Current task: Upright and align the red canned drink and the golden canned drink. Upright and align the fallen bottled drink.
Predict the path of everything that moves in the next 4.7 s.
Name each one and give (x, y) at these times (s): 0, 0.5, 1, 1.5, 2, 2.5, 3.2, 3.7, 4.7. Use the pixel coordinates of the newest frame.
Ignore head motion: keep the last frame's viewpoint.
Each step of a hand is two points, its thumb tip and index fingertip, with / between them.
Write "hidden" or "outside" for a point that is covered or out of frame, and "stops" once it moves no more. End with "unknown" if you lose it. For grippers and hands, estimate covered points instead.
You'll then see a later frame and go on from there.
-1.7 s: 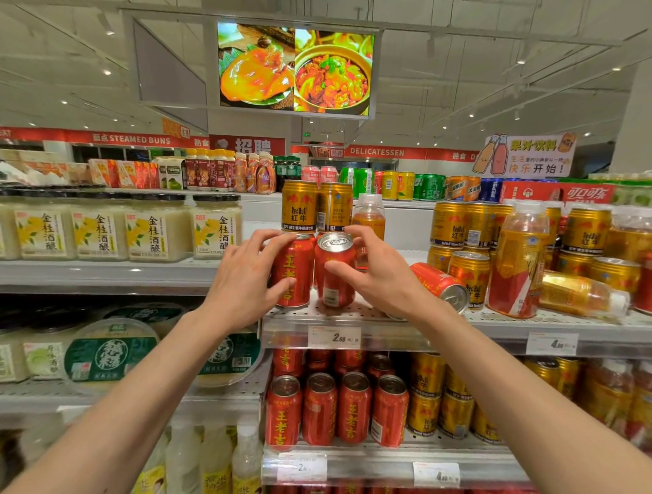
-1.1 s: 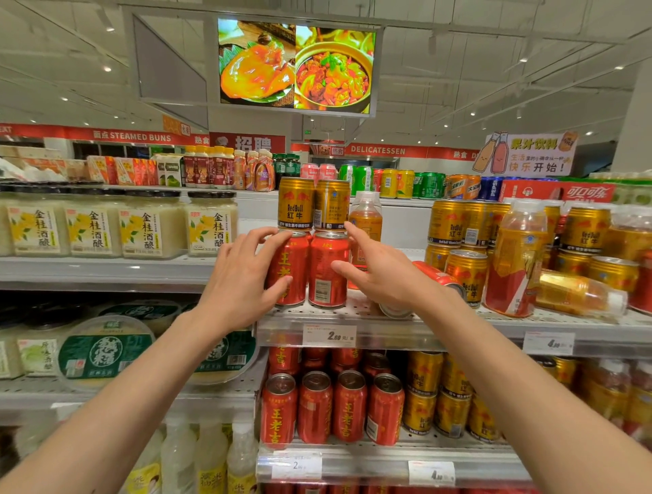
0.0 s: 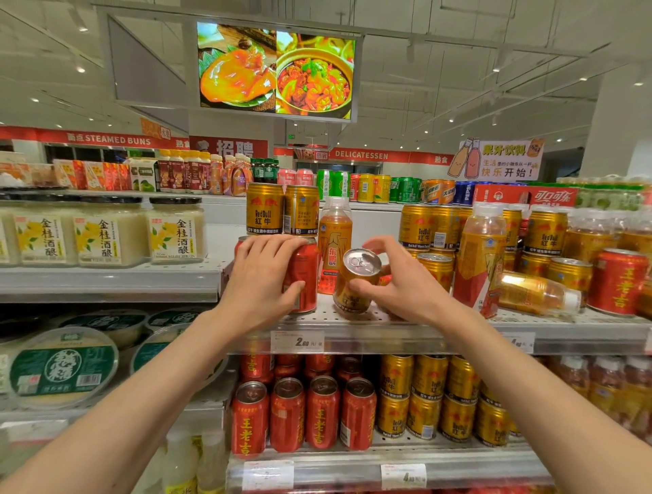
gold Red Bull can: (357, 281) (339, 284) stops
red herbal tea can: hidden hidden (394, 289) (395, 281) (383, 277) stops
left hand: (304, 281)/(304, 238) (307, 282)/(305, 239) (334, 276)/(327, 238) (341, 279)/(331, 253) (339, 283)/(329, 256) (333, 290)/(322, 247) (343, 447)/(335, 416) (482, 447)/(465, 418) (452, 288)/(450, 253)
right hand: (349, 283)/(362, 249) (340, 274)/(342, 255) (380, 310)/(396, 271) (391, 286)/(402, 251) (381, 252)/(386, 236) (388, 291)/(410, 247) (493, 469)/(493, 446) (617, 467)/(603, 447) (550, 288)/(546, 265)

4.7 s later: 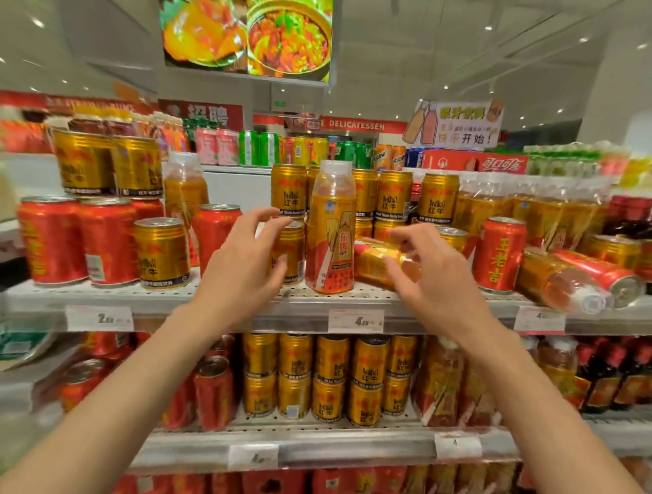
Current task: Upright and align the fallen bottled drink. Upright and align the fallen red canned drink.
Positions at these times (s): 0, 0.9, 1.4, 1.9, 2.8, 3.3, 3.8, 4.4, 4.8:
orange energy drink bottle: (382, 264) (385, 264) (386, 232) (369, 226) stops
left hand: (285, 259)/(287, 218) (322, 261)/(294, 217) (330, 264)/(294, 220) (328, 263)/(291, 221) (322, 373)/(313, 331) (417, 426)/(407, 399) (540, 405)/(526, 382) (533, 261)/(523, 230) (523, 252)/(521, 216)
right hand: (384, 259)/(388, 233) (354, 242)/(366, 214) (392, 233)/(402, 187) (363, 195)/(384, 166) (440, 368)/(441, 344) (536, 437)/(529, 418) (640, 411)/(630, 396) (633, 300)/(628, 257) (574, 312)/(553, 257)

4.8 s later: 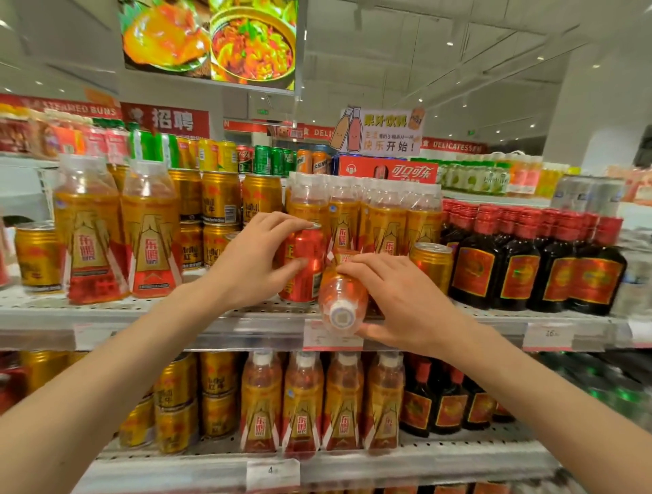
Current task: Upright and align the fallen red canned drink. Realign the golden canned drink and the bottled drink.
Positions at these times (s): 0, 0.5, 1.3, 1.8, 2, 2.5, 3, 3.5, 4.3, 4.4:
orange energy drink bottle: (343, 295) (350, 245) stops
red herbal tea can: (396, 289) (396, 289) (397, 291) (395, 270) (392, 268) (391, 268) (391, 269) (397, 276) outside outside
left hand: (307, 260)/(312, 221) (308, 259)/(312, 221) (316, 253)/(308, 225) (315, 253)/(307, 226) (316, 254)/(308, 225) (316, 255)/(309, 224) (314, 255)/(309, 224) (314, 262)/(306, 215) outside/(201, 477) outside/(182, 478)
right hand: (344, 327)/(336, 265) (350, 211)/(367, 196) (389, 327)/(388, 265) (386, 254)/(399, 230) (388, 259)/(402, 232) (400, 281)/(425, 240) (375, 264)/(395, 225) (380, 280)/(404, 234) outside/(382, 448) outside/(365, 460)

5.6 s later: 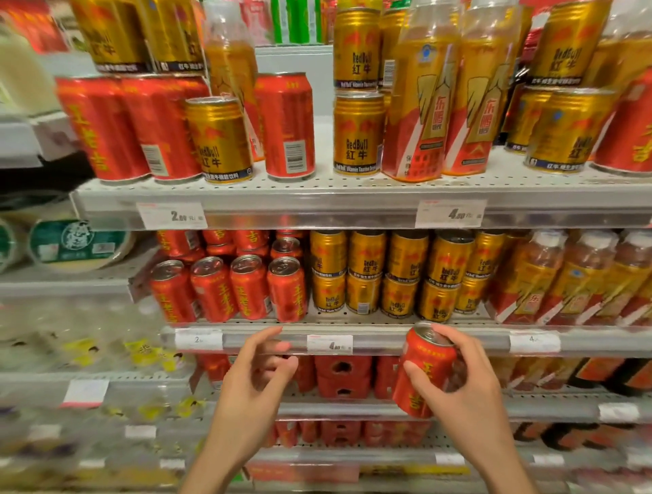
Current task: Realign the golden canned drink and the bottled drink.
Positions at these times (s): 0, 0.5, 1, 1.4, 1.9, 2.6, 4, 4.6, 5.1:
gold Red Bull can: (219, 140) (219, 140) (219, 140) (217, 141) (210, 135) (104, 142) (192, 180) (305, 274) (490, 307)
red herbal tea can: (424, 371) (349, 320) (281, 152) (288, 140) (309, 138) (227, 130) (218, 123) stops
left hand: (291, 360)/(286, 331) (221, 300)/(213, 269) (190, 142)/(184, 90) (221, 123)/(224, 77) (215, 131)/(219, 90) (100, 138)/(114, 91) (161, 151)/(191, 138) (187, 261)/(195, 237) (351, 311)/(343, 292)
right hand: (408, 371)/(429, 330) (326, 320)/(346, 278) (238, 136)/(268, 73) (247, 120)/(277, 64) (272, 113)/(301, 63) (184, 124)/(210, 75) (169, 212)/(190, 123) (276, 306)/(323, 242) (475, 335)/(516, 276)

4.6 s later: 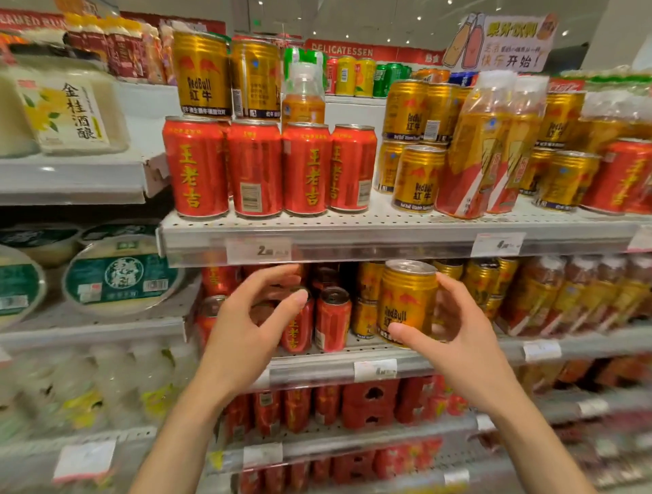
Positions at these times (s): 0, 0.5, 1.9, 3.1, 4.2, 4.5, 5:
gold Red Bull can: (407, 301) (539, 322) (554, 197) (459, 182) stops
orange energy drink bottle: (478, 146) (478, 146) (489, 152) (434, 174) (575, 297) (625, 328) outside
left hand: (304, 295)/(302, 272) (439, 333)/(423, 317) (530, 142)/(481, 101) (460, 146)/(410, 131) (491, 294)/(467, 269) (505, 333)/(486, 315) (629, 339)/(616, 324)
right hand: (391, 333)/(423, 273) (544, 345)/(558, 295) (567, 214)/(585, 161) (505, 189)/(502, 161) (575, 317)/(575, 281) (616, 341)/(628, 314) outside

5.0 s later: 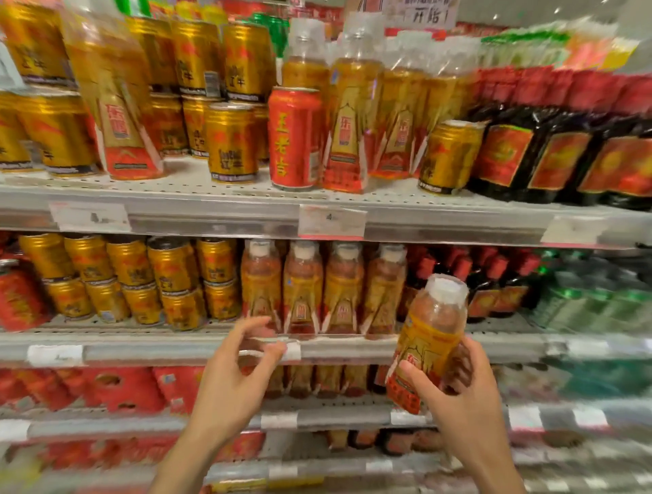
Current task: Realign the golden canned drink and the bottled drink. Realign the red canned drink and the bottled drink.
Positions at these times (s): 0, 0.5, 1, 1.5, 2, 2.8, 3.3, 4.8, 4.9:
orange energy drink bottle: (427, 344) (482, 313) (478, 129) (417, 122) (411, 118) stops
gold Red Bull can: (449, 157) (449, 157) (449, 157) (448, 158) (448, 158) (460, 163) (468, 171) (351, 371) (320, 372)
left hand: (282, 345)/(275, 325) (349, 291)/(341, 267) (349, 124)/(328, 88) (345, 141)/(326, 104) (384, 156)/(324, 106) (401, 158)/(320, 111) (409, 153)/(331, 97) (236, 353)/(232, 333) (198, 345)/(199, 326)
right hand: (402, 370)/(439, 329) (458, 336)/(501, 295) (461, 149)/(496, 110) (402, 141)/(460, 96) (445, 130)/(464, 108) (449, 155)/(481, 135) (455, 163)/(485, 127) (325, 372)/(349, 338) (286, 371)/(315, 338)

